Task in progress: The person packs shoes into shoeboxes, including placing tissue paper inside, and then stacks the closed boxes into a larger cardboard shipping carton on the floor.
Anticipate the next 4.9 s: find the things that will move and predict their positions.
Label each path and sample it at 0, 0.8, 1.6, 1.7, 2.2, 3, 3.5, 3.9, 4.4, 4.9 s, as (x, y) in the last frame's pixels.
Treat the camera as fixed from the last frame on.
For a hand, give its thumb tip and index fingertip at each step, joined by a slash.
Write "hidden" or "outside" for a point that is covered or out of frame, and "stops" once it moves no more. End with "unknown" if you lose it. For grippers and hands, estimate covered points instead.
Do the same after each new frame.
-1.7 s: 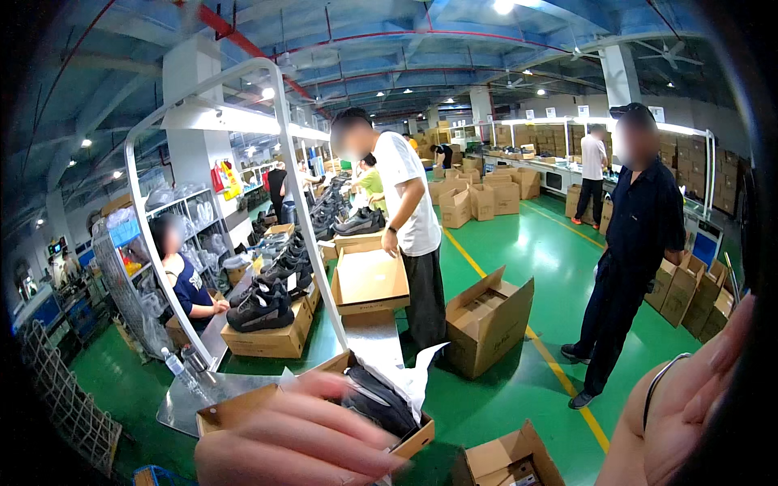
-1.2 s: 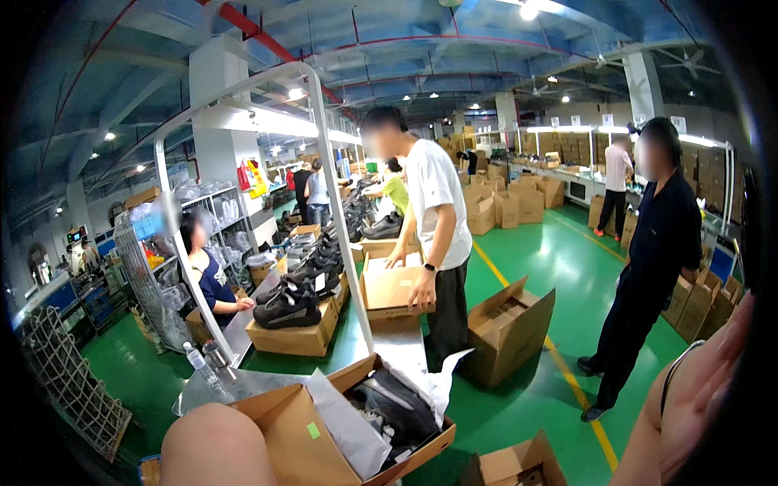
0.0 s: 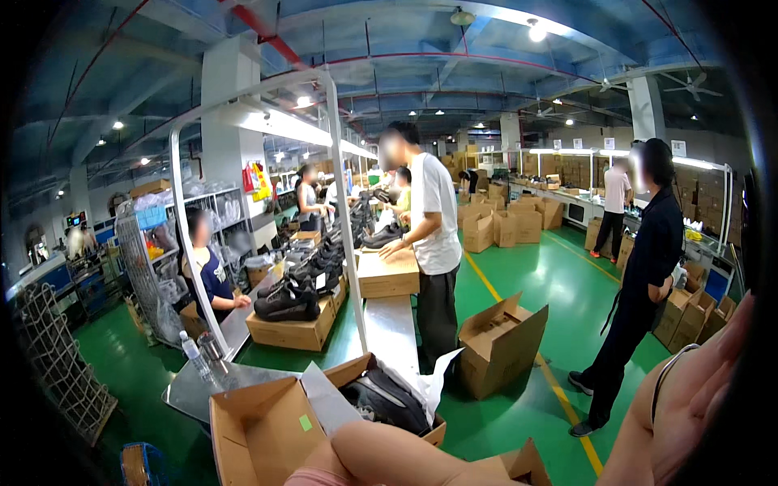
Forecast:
brown cardboard shoebox: (322, 419) (322, 419) (322, 419) (322, 419) (322, 419) (322, 419) (322, 419) (296, 433) (304, 442) (299, 433)
white tissue paper sheet: (328, 399) (328, 399) (328, 399) (328, 399) (328, 399) (328, 399) (328, 399) (328, 399) (328, 399) (303, 419)
left hand: outside/(448, 475) outside outside outside outside (350, 464)/(333, 439) outside outside outside outside
right hand: (659, 315)/(664, 288) (693, 338)/(696, 309) (671, 340)/(670, 318) (668, 341)/(667, 321) (677, 350)/(675, 330) (517, 406)/(514, 390) (391, 474)/(386, 463) (395, 460)/(395, 452) (341, 442)/(350, 428) (317, 461)/(317, 458)

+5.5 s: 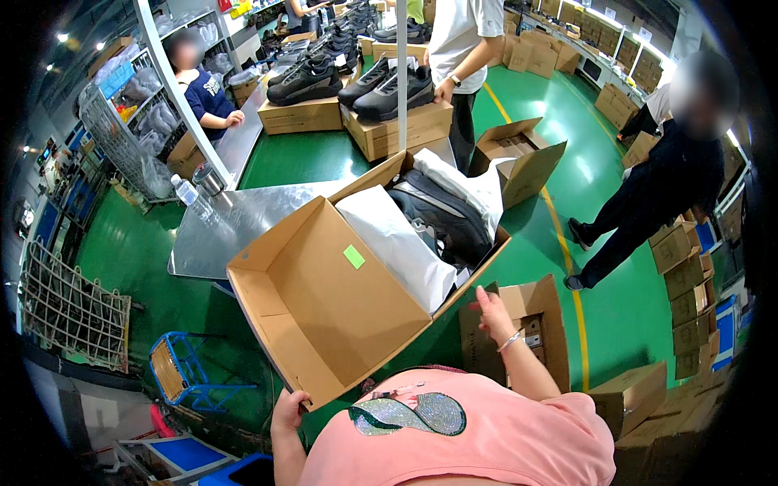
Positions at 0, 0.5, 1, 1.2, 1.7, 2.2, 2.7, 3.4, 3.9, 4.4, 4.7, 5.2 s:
brown cardboard shoebox: (365, 270) (361, 277) (359, 280) (354, 276) (340, 271) (338, 232) (343, 200) stops
brown cardboard shoebox: (574, 331) (574, 331) (574, 331) (574, 331) (574, 331) (574, 331) (574, 331) (574, 331) (567, 340) (618, 308) (632, 276) (583, 320)
left hand: (306, 394)/(306, 379) (317, 416)/(318, 405) (341, 419)/(339, 408) (360, 420)/(359, 412) (368, 395)/(371, 393) (354, 341)/(354, 336) (386, 328)/(382, 315) (464, 248)/(457, 237) (463, 244)/(459, 231) (463, 253)/(456, 238) (471, 254)/(462, 240) (472, 275)/(462, 265)
right hand: (479, 287)/(477, 294) (455, 286)/(455, 291) (449, 275)/(451, 285) (439, 259)/(442, 267) (422, 239)/(421, 251) (486, 329)/(484, 333) (492, 398)/(488, 402) (523, 371)/(525, 373) (521, 361)/(523, 370) (550, 373)/(548, 382) (577, 383)/(576, 393) (615, 342)/(617, 352)

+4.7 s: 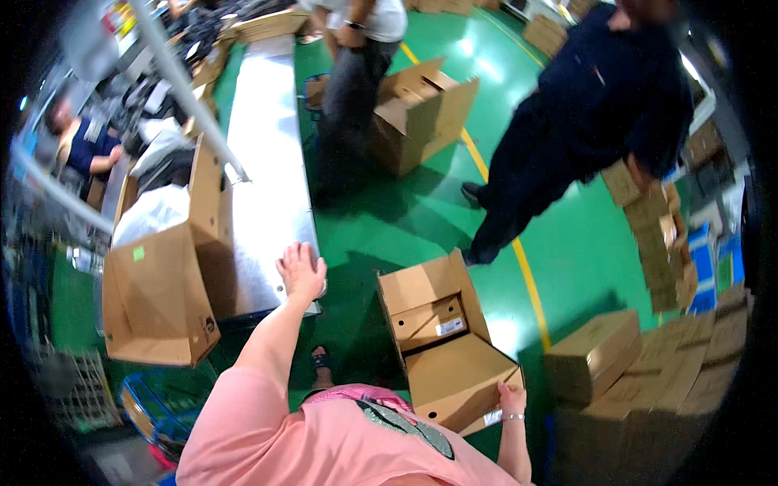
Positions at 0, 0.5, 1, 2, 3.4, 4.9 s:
brown cardboard shoebox: (462, 383) (441, 396) (228, 348) (223, 274) (274, 283) (238, 271)
left hand: (319, 263)/(305, 248) (319, 291)/(310, 277) (256, 296)/(331, 277) (252, 323)/(277, 319) (232, 304)/(242, 301) (219, 321)/(229, 319)
right hand: (500, 383)/(501, 393) (524, 365)/(527, 379) (333, 375)/(362, 385) (321, 350)/(318, 344) (322, 301)/(330, 296) (331, 313)/(339, 306)

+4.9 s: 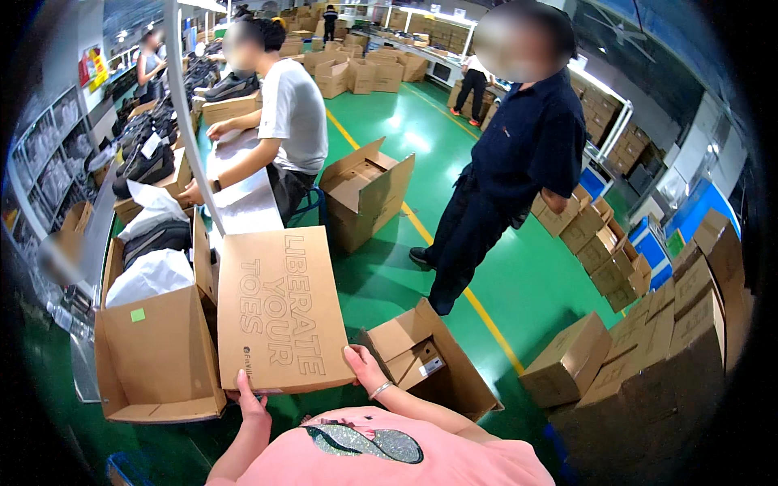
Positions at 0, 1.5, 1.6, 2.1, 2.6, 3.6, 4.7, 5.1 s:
brown cardboard shoebox: (156, 322) (156, 322) (156, 322) (158, 368) (158, 368) (150, 379) (179, 225) (179, 225)
left hand: (241, 373)/(241, 376) (202, 423)/(205, 428) (187, 416)/(190, 417) (198, 465)/(194, 458) (200, 467)/(194, 458) (214, 477)/(209, 469) (218, 399)/(223, 396) (279, 381)/(255, 381)
right hand: (348, 349)/(349, 348) (362, 338)/(357, 343) (362, 337)/(358, 342) (362, 340)/(360, 341) (361, 340)/(358, 341) (361, 339)/(357, 339) (336, 358)/(340, 359) (334, 239)/(343, 232)

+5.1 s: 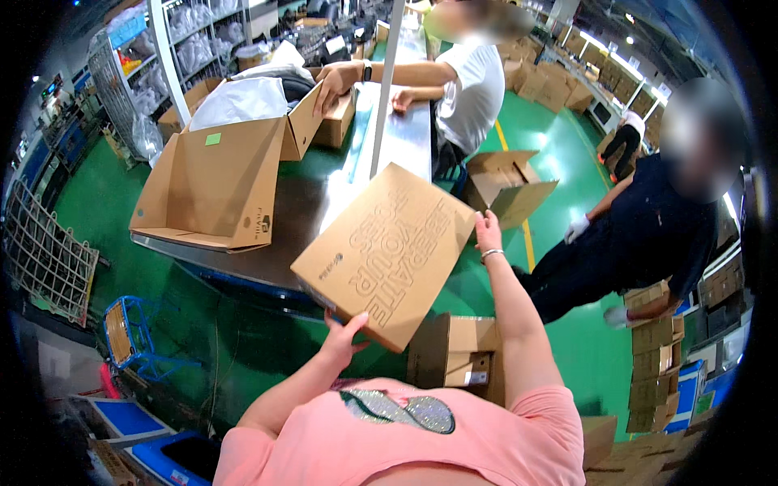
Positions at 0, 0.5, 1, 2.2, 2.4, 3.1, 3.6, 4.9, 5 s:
brown cardboard shoebox: (384, 255) (355, 251) (343, 256) (326, 251) (330, 249) (271, 256) (270, 259) (292, 251) (292, 251)
white tissue paper sheet: hidden hidden hidden hidden hidden (303, 253) (303, 253) (316, 248) (294, 233)
white tissue paper sheet: hidden hidden hidden hidden hidden (358, 256) (358, 256) (388, 242) (387, 238)
left hand: (365, 318)/(335, 307) (255, 253)/(249, 251) (318, 278)/(278, 254) (325, 337)/(309, 308) (324, 333)/(306, 305) (242, 304)/(259, 293) (243, 307)/(266, 301) (305, 242)/(310, 236) (275, 240)/(278, 231)
right hand: (475, 219)/(483, 216) (437, 295)/(449, 302) (446, 270)/(443, 278) (424, 284)/(410, 299) (436, 284)/(421, 298) (339, 259)/(321, 279) (290, 300)/(292, 305) (392, 276)/(400, 262) (392, 270)/(398, 258)

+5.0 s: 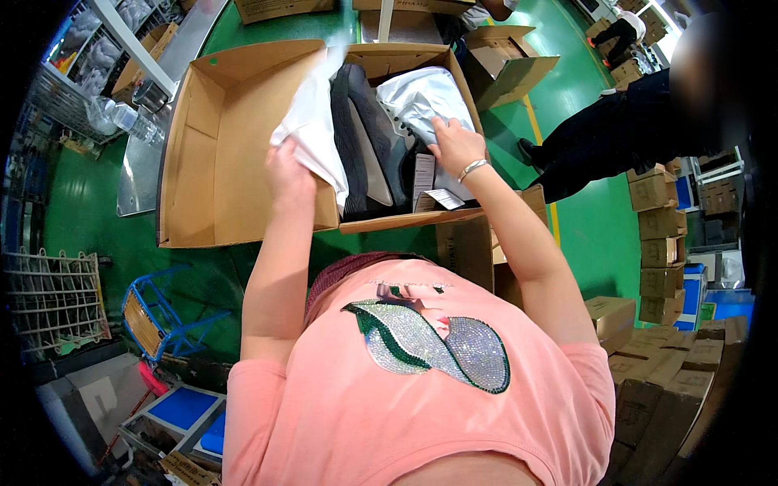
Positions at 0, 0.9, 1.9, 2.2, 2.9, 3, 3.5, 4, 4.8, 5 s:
brown cardboard shoebox: (322, 140) (322, 140) (310, 126) (310, 146) (259, 183) (258, 183) (264, 180) (257, 126) (244, 122) (244, 112)
white tissue paper sheet: (314, 122) (321, 136) stops
white tissue paper sheet: (425, 107) (424, 105) (477, 121) (477, 121) (300, 28) (294, 30) (321, 8) outside stops
left hand: (293, 135)/(293, 125) (399, 153)/(397, 128) (186, 174)/(152, 166) (200, 267)/(200, 266) (292, 331)/(294, 323) (293, 331)/(297, 325) (297, 326)/(301, 321) (288, 244)/(296, 233) (312, 223)/(322, 214) (301, 212)/(315, 206)
right hand: (436, 143)/(440, 128) (427, 123)/(425, 112) (453, 212)/(459, 188) (470, 158)/(463, 138) (339, 69)/(351, 54) (335, 66)/(348, 55) (373, 29)/(375, 28) (328, 177)/(320, 169) (453, 216)/(451, 219) (448, 222)/(447, 225)

